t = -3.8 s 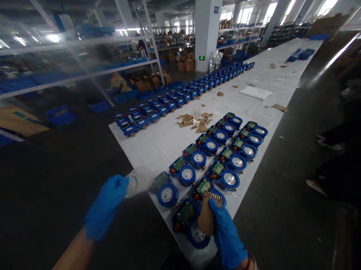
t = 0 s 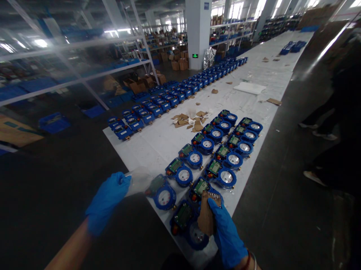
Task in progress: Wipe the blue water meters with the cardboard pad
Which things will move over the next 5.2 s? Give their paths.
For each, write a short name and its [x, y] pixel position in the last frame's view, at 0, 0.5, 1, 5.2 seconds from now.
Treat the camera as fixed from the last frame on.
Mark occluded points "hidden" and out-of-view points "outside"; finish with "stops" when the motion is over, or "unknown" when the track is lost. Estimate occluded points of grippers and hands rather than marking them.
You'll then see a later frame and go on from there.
brown cardboard pad: [207, 213] [207, 213] hidden [169, 203]

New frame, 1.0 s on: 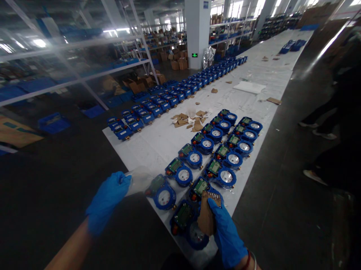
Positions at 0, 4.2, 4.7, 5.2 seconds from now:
clear plastic measuring cup: [140, 180] hidden hidden [121, 188]
brown cardboard pad: hidden [168, 204] [183, 201] [182, 193]

